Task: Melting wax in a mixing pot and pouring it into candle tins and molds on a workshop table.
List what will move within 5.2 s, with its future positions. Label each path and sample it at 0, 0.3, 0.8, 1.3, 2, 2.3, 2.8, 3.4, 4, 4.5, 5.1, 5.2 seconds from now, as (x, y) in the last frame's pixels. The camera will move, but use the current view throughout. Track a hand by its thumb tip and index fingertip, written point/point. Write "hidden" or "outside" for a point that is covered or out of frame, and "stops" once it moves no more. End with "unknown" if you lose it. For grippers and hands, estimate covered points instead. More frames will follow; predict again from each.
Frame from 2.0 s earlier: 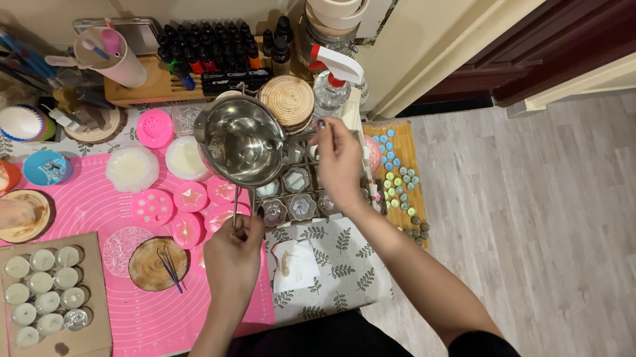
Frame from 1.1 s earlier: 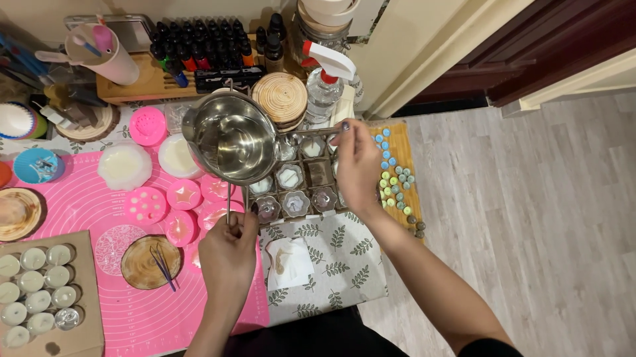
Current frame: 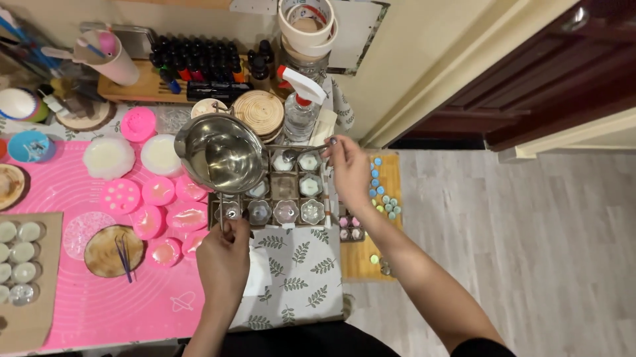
steel melting pot: (222, 154) (229, 156) (230, 155) (230, 156) (228, 155) (228, 153) (230, 153) (229, 152) (252, 151) (256, 147) (262, 150) (262, 149)
small metal spoon: (309, 150) (297, 147) (282, 152) (306, 146) (290, 150) (305, 150) (274, 153) (305, 148) (292, 154) (326, 142) (302, 152) (300, 154)
left hand: (242, 220)/(242, 238) (247, 222)/(249, 237) (252, 223)/(252, 238) (252, 224)/(251, 240) (254, 222)/(255, 236) (254, 220)/(255, 235) (255, 220)/(255, 234) (256, 219)/(256, 233) (273, 220)/(273, 235) (276, 215)/(274, 231) (282, 217)/(280, 230) (281, 216)/(280, 229)
right hand: (337, 142)/(328, 143) (329, 138)/(319, 137) (307, 137)/(298, 139) (329, 140)/(322, 137) (318, 136)/(309, 138) (333, 145)/(325, 143) (298, 139)/(289, 139) (330, 140)/(323, 138) (313, 136)/(306, 139) (353, 131)/(345, 132) (322, 137)/(315, 138) (323, 138)/(315, 141)

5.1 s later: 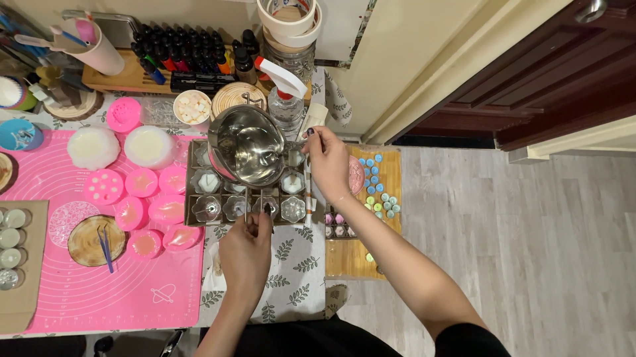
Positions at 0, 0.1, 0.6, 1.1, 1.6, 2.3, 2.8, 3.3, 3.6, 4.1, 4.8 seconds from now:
steel melting pot: (247, 145) (247, 144) (246, 143) (246, 143) (244, 142) (244, 143) (245, 143) (244, 154) (244, 161) stops
small metal spoon: (290, 149) (290, 150) (317, 143) (291, 145) (320, 143) (285, 146) (318, 144) (297, 148) (291, 164) (316, 171) (295, 169)
left hand: (264, 215)/(263, 227) (264, 213)/(263, 227) (263, 213)/(261, 227) (264, 212)/(263, 226) (262, 212)/(260, 224) (262, 212)/(261, 225) (262, 212)/(260, 225) (259, 225)/(257, 240) (259, 233)/(256, 248) stops
right hand: (312, 134)/(305, 134) (314, 135)/(306, 137) (342, 136)/(338, 132) (315, 132)/(307, 134) (345, 135)/(338, 134) (308, 134)/(302, 132) (343, 139)/(337, 136) (318, 137)/(310, 137) (314, 149)/(306, 151) (340, 165)/(335, 160) (322, 157)/(312, 158)

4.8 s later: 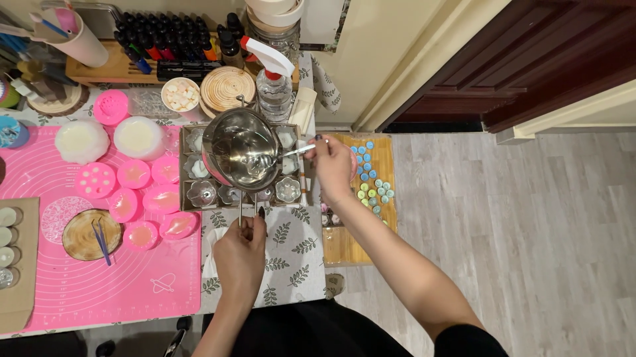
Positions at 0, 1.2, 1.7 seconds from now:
small metal spoon: (291, 153) (303, 149) (299, 143)
right hand: (317, 139)/(307, 141) (332, 136)/(322, 137) (323, 134)/(317, 131)

